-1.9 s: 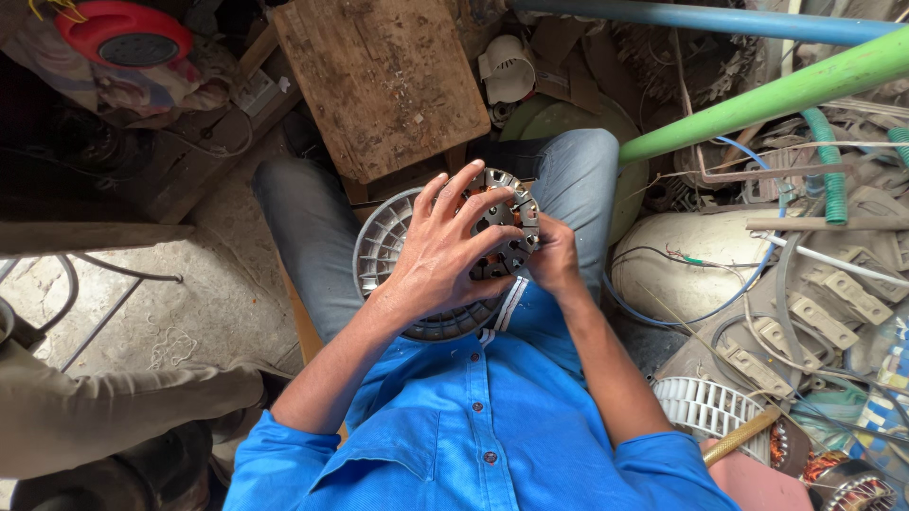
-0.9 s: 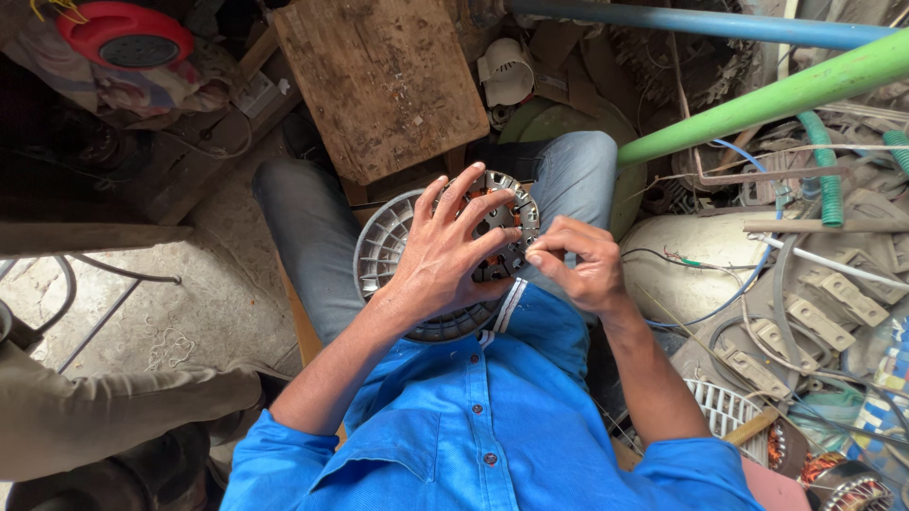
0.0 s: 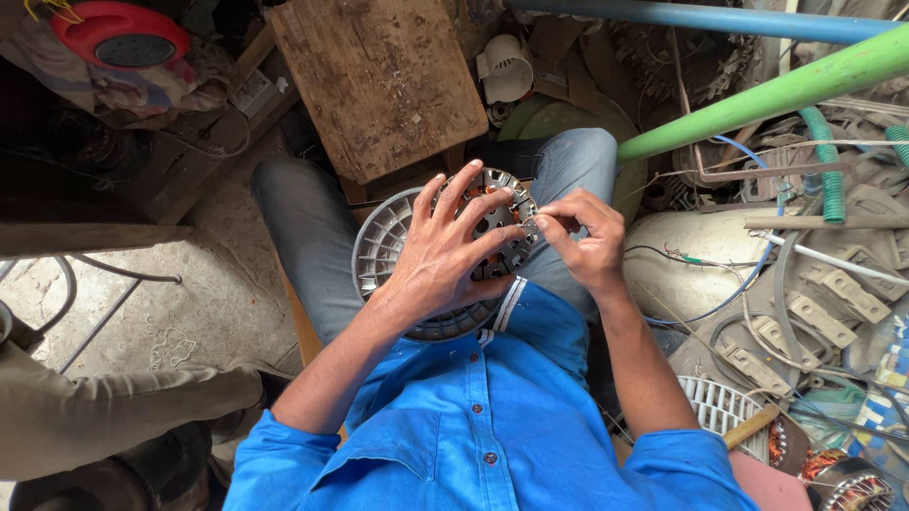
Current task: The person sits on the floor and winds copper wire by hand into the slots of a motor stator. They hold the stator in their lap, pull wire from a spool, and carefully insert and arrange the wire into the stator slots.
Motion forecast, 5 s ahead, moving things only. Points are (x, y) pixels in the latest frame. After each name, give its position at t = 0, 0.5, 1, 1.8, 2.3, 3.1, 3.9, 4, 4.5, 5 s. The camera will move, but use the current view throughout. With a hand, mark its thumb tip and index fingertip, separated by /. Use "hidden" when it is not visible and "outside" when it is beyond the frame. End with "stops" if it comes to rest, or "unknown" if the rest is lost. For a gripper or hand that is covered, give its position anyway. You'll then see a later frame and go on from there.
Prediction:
thin copper wire strand: (533, 217) (532, 225) (536, 225) (530, 257) (530, 257) (507, 233) (544, 228) (543, 230) (536, 243) (530, 263)
left hand: (502, 283)/(518, 233) (507, 285)/(517, 229) (507, 281)/(518, 227) (507, 285)/(517, 232) (508, 282)/(511, 228) (506, 282)/(498, 227) (509, 283)/(519, 228) stops
right hand: (540, 217)/(544, 212) (540, 230)/(540, 221) (542, 227)/(544, 222) (533, 263)/(532, 259) (536, 261)/(537, 258) (512, 235)/(517, 229) (549, 230)/(552, 225) (548, 233)/(552, 228) (506, 244)/(506, 230) (541, 269)/(540, 260)

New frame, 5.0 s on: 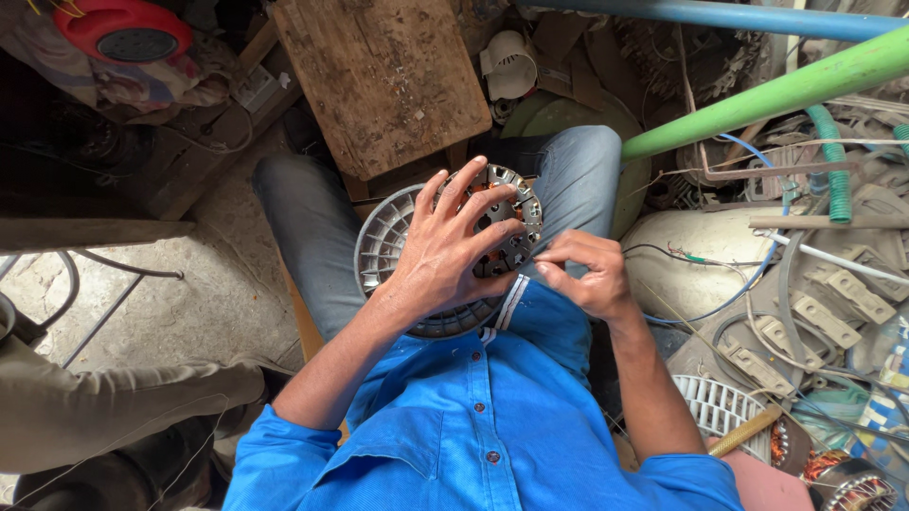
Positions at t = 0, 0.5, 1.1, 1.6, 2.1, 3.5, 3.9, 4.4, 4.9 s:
thin copper wire strand: (533, 261) (518, 237) (527, 214) (542, 223) (536, 217) (539, 226) (531, 254) stops
right hand: (544, 268)/(543, 259) (527, 240)/(527, 234) (533, 215)/(545, 201) (550, 226)/(550, 219) (545, 221)/(543, 213) (536, 229)/(534, 222) (536, 260)/(534, 255) (537, 264)/(537, 255) (538, 255)/(542, 254)

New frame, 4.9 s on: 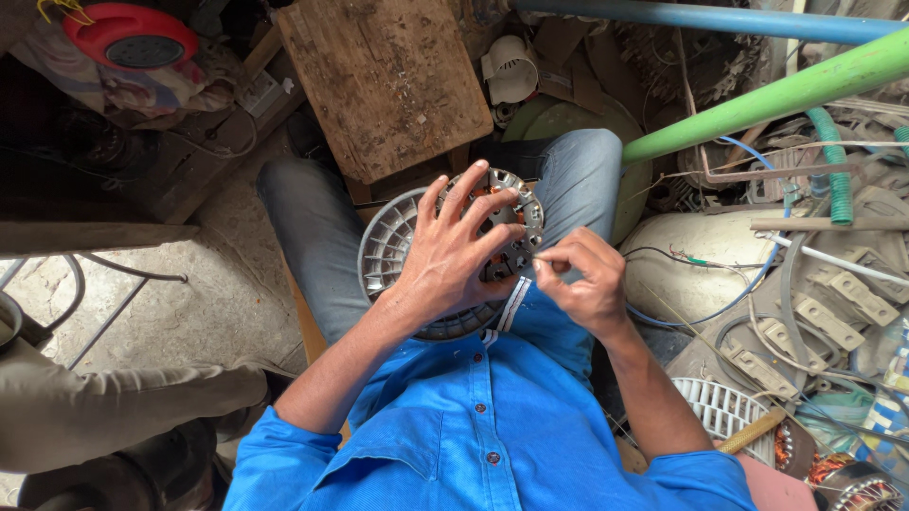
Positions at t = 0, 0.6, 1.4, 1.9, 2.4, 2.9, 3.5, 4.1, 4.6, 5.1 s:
thin copper wire strand: (533, 258) (528, 216) (537, 222) (534, 232) (522, 254) (532, 255) (525, 233) (523, 230) (522, 249) (536, 251)
left hand: (509, 281)/(518, 233) (512, 284)/(513, 228) (507, 279)/(523, 226) (502, 283)/(516, 229) (500, 283)/(515, 230) (509, 282)/(519, 231) (522, 277)/(527, 213) (513, 284)/(522, 215) (509, 280)/(520, 231) (510, 282)/(519, 244)
right hand: (539, 258)/(543, 256) (531, 219)/(537, 214) (545, 228)/(543, 218) (542, 235)/(542, 228) (516, 257)/(511, 246) (539, 262)/(537, 256) (527, 238)/(525, 236) (528, 239)/(526, 232) (528, 257)/(527, 242) (541, 257)/(541, 251)

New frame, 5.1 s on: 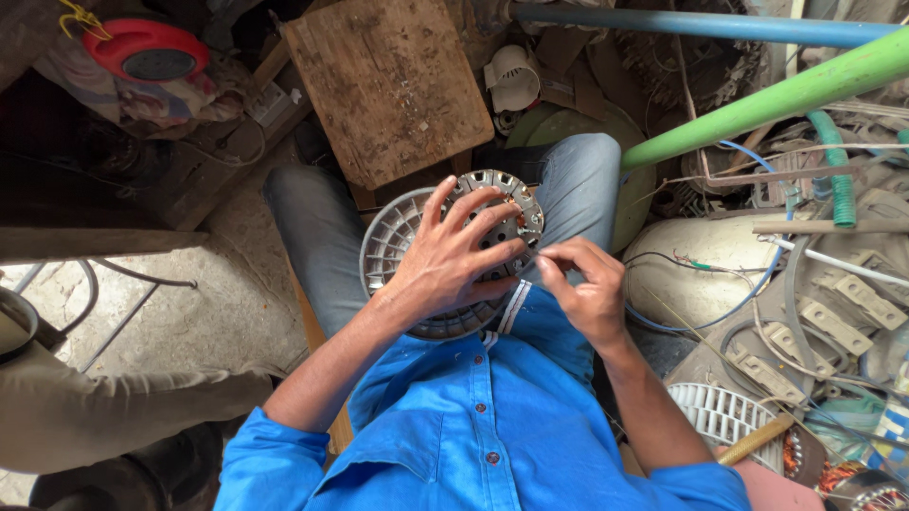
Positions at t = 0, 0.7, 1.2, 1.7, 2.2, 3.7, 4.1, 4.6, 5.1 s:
thin copper wire strand: (535, 254) (543, 242) (547, 226) (547, 232) (548, 231) (544, 225) (541, 218) (546, 230) (538, 237)
right hand: (541, 260)/(541, 254) (517, 241)/(516, 222) (549, 234)/(538, 232) (556, 235)/(553, 220) (553, 244)/(549, 229) (553, 229)/(549, 227) (547, 226)/(542, 220) (554, 234)/(549, 230) (543, 236)/(544, 236)

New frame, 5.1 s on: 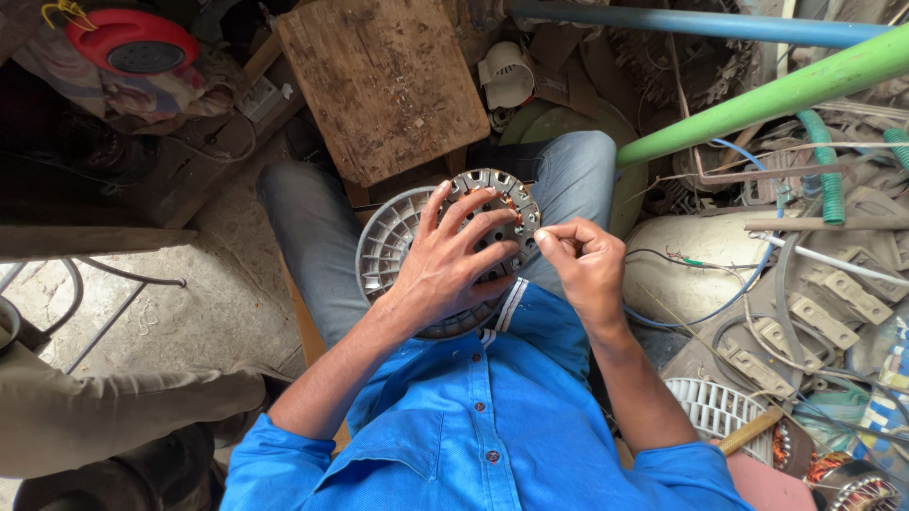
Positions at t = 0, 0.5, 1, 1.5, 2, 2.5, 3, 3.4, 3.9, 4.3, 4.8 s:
thin copper wire strand: (535, 234) (512, 232) (512, 257) (527, 258) (528, 257) (539, 229) (543, 233) (520, 231) (519, 235) (518, 237) (518, 244)
left hand: (509, 281)/(512, 248) (505, 285)/(509, 221) (505, 284)/(518, 241) (509, 286)/(514, 251) (508, 286)/(517, 247) (506, 285)/(512, 250) (507, 285)/(513, 253) (506, 289)/(515, 231) (465, 231)/(466, 207) (432, 201)/(431, 196) (513, 277)/(514, 231)
right hand: (540, 234)/(541, 234) (515, 238)/(516, 233) (520, 263)/(520, 255) (533, 260)/(535, 258) (534, 261)/(536, 264) (516, 225)/(508, 218) (547, 235)/(547, 234) (525, 236)/(522, 234) (523, 244)/(518, 238) stops

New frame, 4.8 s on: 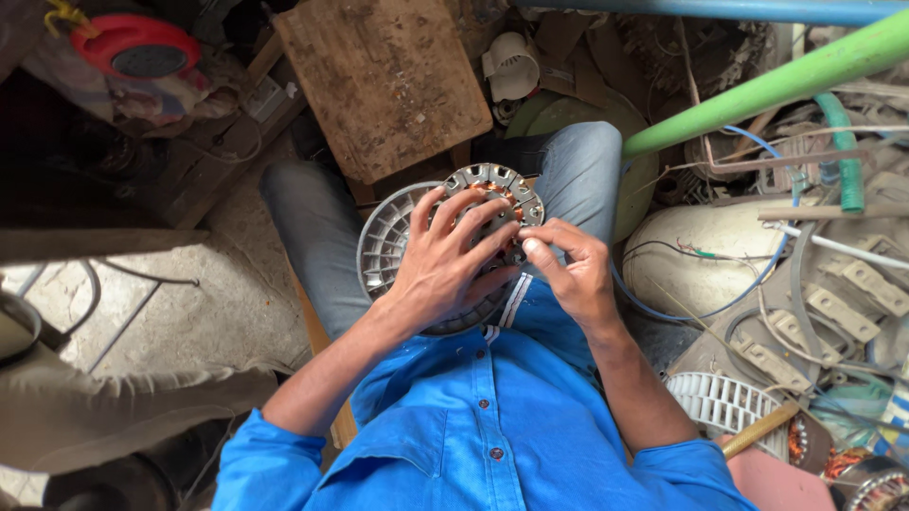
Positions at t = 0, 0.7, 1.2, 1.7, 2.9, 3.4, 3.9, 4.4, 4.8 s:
white spool of copper wire: hidden hidden hidden hidden (627, 175) (573, 153) (526, 97) (456, 110) (445, 80)
thin copper wire strand: (521, 238) (540, 235) hidden hidden (609, 298) (618, 274) (576, 227) (554, 197) (554, 192)
left hand: (516, 273)/(516, 226) (510, 260)/(512, 249) (515, 257)/(510, 243) (514, 258)/(508, 246) (505, 261)/(501, 252) (509, 263)/(506, 252) stops
right hand: (530, 244)/(524, 237) (549, 253)/(548, 231) (498, 227)/(510, 176) (519, 222)/(517, 206) (636, 211)/(676, 152) (585, 179)/(624, 108) (501, 102)/(543, 19) (439, 84)/(442, 46) (462, 10)/(452, 13)

